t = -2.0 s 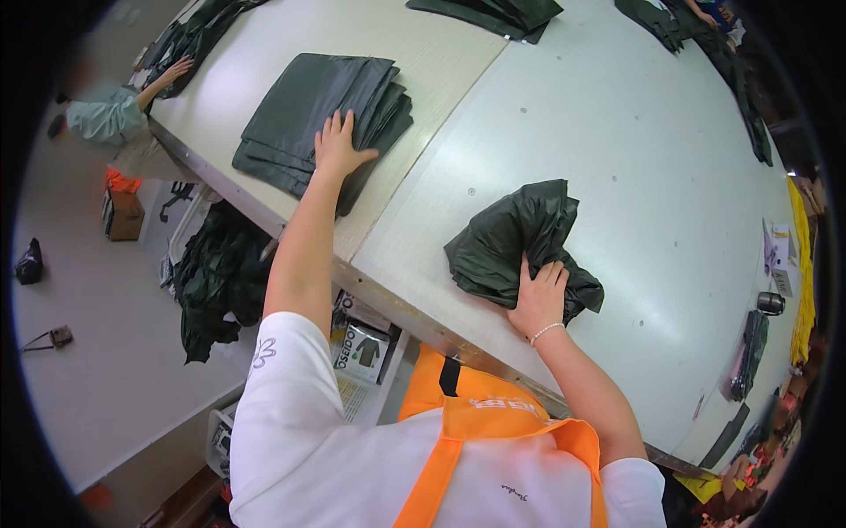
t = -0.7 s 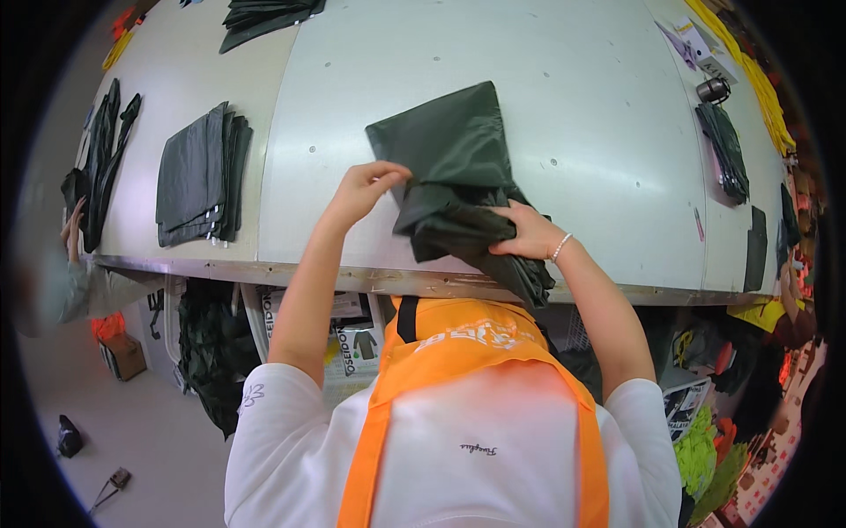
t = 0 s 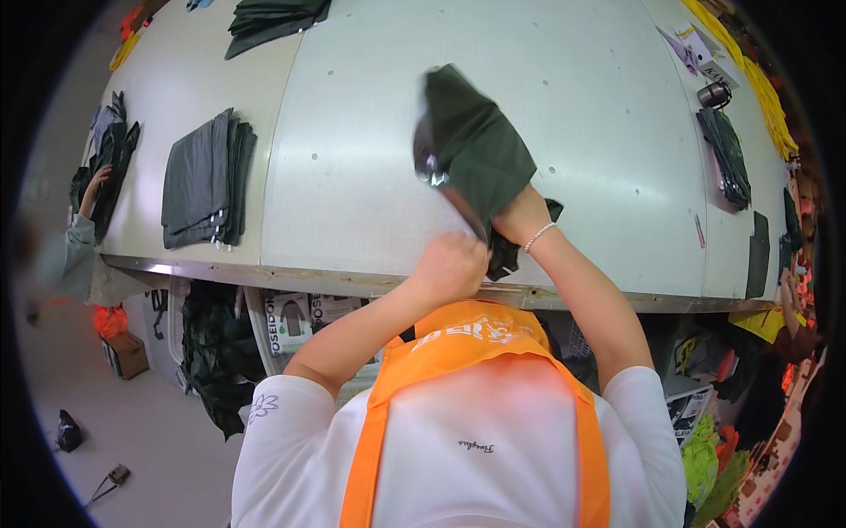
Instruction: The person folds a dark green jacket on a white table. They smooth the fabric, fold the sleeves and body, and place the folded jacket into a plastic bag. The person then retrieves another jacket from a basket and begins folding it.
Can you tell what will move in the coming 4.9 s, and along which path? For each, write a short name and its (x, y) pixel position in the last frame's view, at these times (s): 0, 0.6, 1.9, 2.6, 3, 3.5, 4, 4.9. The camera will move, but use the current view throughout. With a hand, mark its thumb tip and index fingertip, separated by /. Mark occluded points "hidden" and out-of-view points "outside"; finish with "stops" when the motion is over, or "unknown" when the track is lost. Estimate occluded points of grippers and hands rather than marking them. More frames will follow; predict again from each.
dark green folded jacket: (513, 238) (514, 231) (464, 210) (471, 220) (477, 219) (476, 201) (491, 180) (515, 161)
dark green printed packaging bag: (469, 145) (428, 153) (471, 145) (480, 149) (485, 150) (477, 148) (488, 134) (485, 144)
left hand: (487, 258)/(474, 259) (516, 163)/(500, 150) (461, 221)/(460, 212) (473, 231)/(476, 224) (466, 226)/(474, 219) (455, 223)/(468, 220) (464, 161)/(449, 154) (515, 206)/(549, 184)
right hand: (482, 205)/(486, 186) (490, 214)/(491, 198) (501, 193)/(501, 179) (452, 147)/(465, 121) (471, 153)/(482, 128) (488, 268)/(481, 254) (496, 224)/(480, 219) (517, 215)/(512, 210)

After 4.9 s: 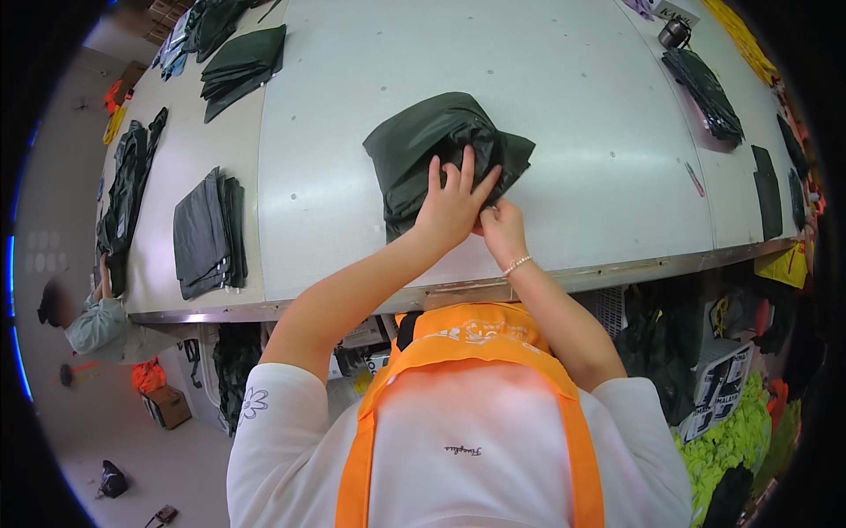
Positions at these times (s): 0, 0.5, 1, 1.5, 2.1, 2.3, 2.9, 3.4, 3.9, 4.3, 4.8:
dark green folded jacket: (460, 156) (471, 141) (497, 186) (504, 183) (511, 187) (521, 189) (521, 210) hidden hidden hidden hidden
dark green printed packaging bag: (430, 148) (429, 142) (436, 160) (444, 165) (451, 173) (460, 179) (463, 233) (472, 239) (478, 244) stops
left hand: (473, 199)/(498, 169) (466, 176)/(487, 130) (478, 219)/(476, 215) (489, 206)/(504, 197) (506, 215)/(524, 196) (495, 245)/(520, 227) (499, 216)/(510, 194) (505, 199)/(512, 179) (497, 187)/(491, 157) (495, 165)/(491, 165) (502, 168)/(497, 171)
right hand: (481, 207)/(476, 204) (471, 205)/(472, 198) (521, 213)/(535, 202) (472, 260)/(468, 246) (489, 261)/(489, 258) (515, 259)/(516, 257) (532, 217)/(534, 212) (528, 202)/(528, 198) (507, 170)/(502, 165) (507, 164)/(505, 167) (511, 165)/(510, 168)

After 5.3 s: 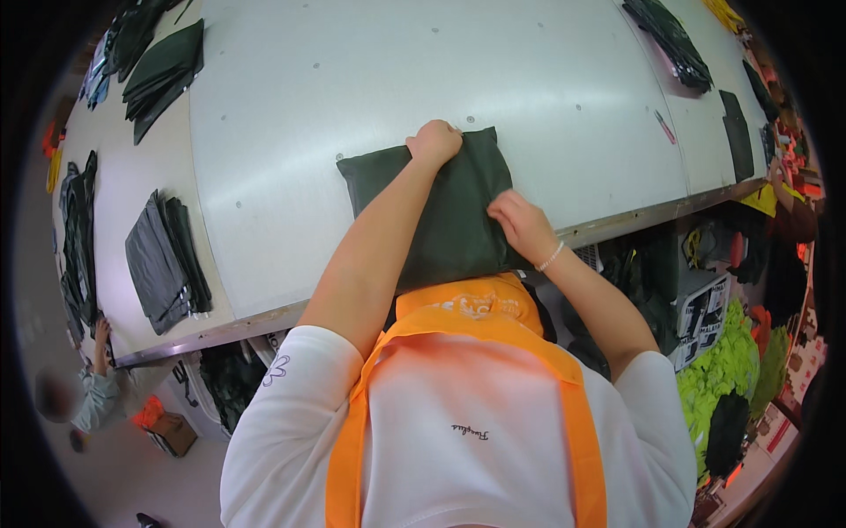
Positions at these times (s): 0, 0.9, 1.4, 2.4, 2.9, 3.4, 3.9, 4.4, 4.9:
dark green printed packaging bag: (439, 211) (424, 189) (456, 183) (379, 308) (379, 308) hidden hidden hidden hidden
dark green hooded jacket: hidden hidden hidden hidden hidden (655, 261) (666, 253) (755, 223) (798, 290)
left hand: (455, 132)/(451, 138) (456, 110)/(447, 112) (431, 223)/(387, 197) (434, 350)/(423, 364) (421, 290)/(404, 287) (628, 143)/(630, 116) (631, 142)/(639, 125) (634, 150)/(637, 125) (733, 265)/(739, 249)
right hand: (493, 213)/(495, 210) (540, 245)/(531, 238) (516, 188)/(529, 167) (451, 283)/(444, 270) (523, 253)/(522, 251) (611, 260)/(608, 261) (641, 259)/(644, 257) (756, 258)/(758, 250) (815, 322)/(817, 322)

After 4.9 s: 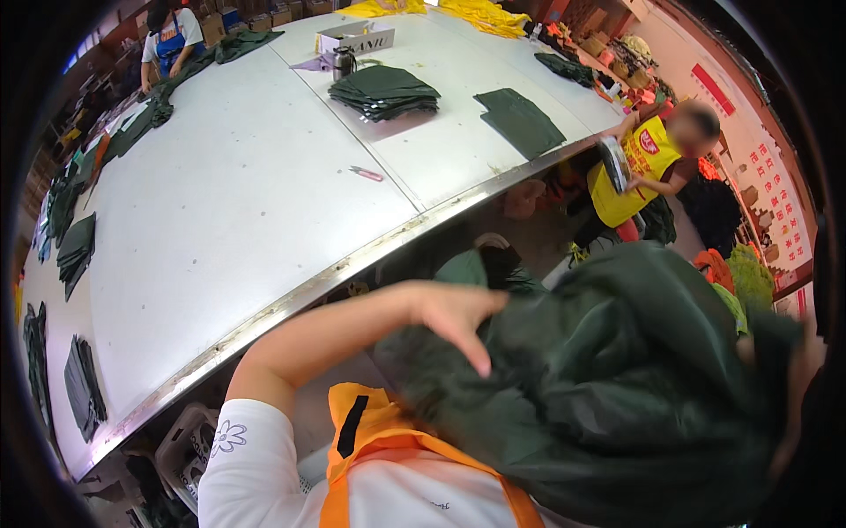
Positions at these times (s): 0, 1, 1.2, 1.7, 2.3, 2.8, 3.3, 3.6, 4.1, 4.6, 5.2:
dark green hooded jacket: (608, 383) (200, 412) (214, 442) (129, 521) (210, 262) (198, 230) (183, 236) (149, 218) (148, 237) (148, 238) (171, 249)
left hand: (479, 375)/(519, 321) (220, 294)/(229, 262) (82, 116)/(98, 95) (57, 364)/(65, 340) (134, 264)/(126, 267) (155, 303)/(149, 288) (178, 285)/(172, 284) (192, 271)/(197, 267) (196, 273)/(202, 268) (188, 262)/(197, 255) (210, 282)/(216, 278)
right hand: (769, 347)/(777, 339) (470, 334)/(454, 305) (579, 254)/(590, 246) (484, 247)/(503, 209) (260, 143)/(282, 128) (275, 173)/(283, 153) (227, 281)/(228, 297) (218, 212)/(208, 227) (216, 227)/(199, 242) (208, 211)/(200, 225) (283, 221)/(287, 201)

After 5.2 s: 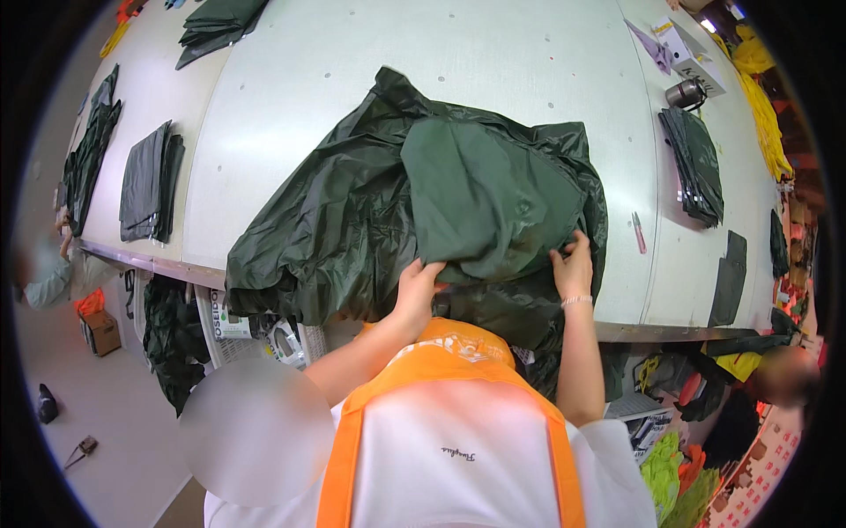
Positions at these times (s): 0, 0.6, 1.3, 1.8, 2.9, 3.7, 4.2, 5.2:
dark green hooded jacket: (430, 211) (432, 218) (455, 222) (452, 224) (472, 217) (513, 205) stops
pink thread snips: (638, 232) (638, 232) (638, 232) (638, 232) (638, 232) (602, 190) (596, 177) (594, 169)
left hand: (439, 256)/(445, 248) (453, 277)/(468, 253) (462, 220)/(437, 171) (347, 169)/(346, 152) (476, 270)/(479, 258) (571, 167)/(563, 163) (573, 170)/(568, 167) (577, 156)/(574, 158)
right hand: (556, 251)/(575, 235) (451, 232)/(453, 230) (530, 260)/(525, 245) (553, 247)/(558, 245) (595, 211)/(602, 210) (585, 183)/(594, 176) (583, 169)/(580, 171) (584, 171)/(593, 169)

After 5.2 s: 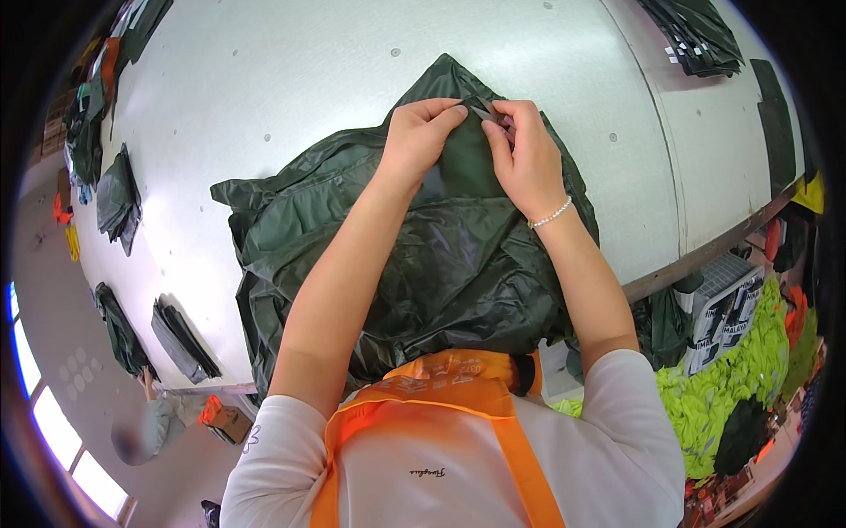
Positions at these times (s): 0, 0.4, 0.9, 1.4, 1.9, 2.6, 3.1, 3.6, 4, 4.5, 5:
dark green hooded jacket: (410, 238) (408, 238) (410, 238) (408, 239) (410, 238) (360, 270) (301, 309) (294, 317) (294, 321) (288, 327) (284, 333)
pink thread snips: (494, 120) (493, 115) (489, 119) (486, 114) (486, 112) (310, 251) (193, 234) (203, 240) (223, 238) (216, 260) (221, 261)
left hand: (464, 109)/(467, 107) (462, 111)/(466, 109) (459, 108)/(464, 107) (458, 108)/(463, 107) (458, 109)/(463, 105) (255, 236)/(261, 240) (250, 236)/(244, 218) (237, 234)/(225, 221) (236, 239)/(232, 237) (237, 248)/(229, 252) (238, 255)/(230, 264)
right hand: (486, 125)/(499, 111) (486, 118)/(495, 108) (481, 122)/(490, 109) (481, 118)/(490, 106) (482, 119)/(489, 109) (330, 242)/(329, 220) (219, 218)/(229, 214) (230, 221)/(238, 219) (243, 214)/(261, 201) (240, 233)/(251, 221) (247, 234)/(256, 221)

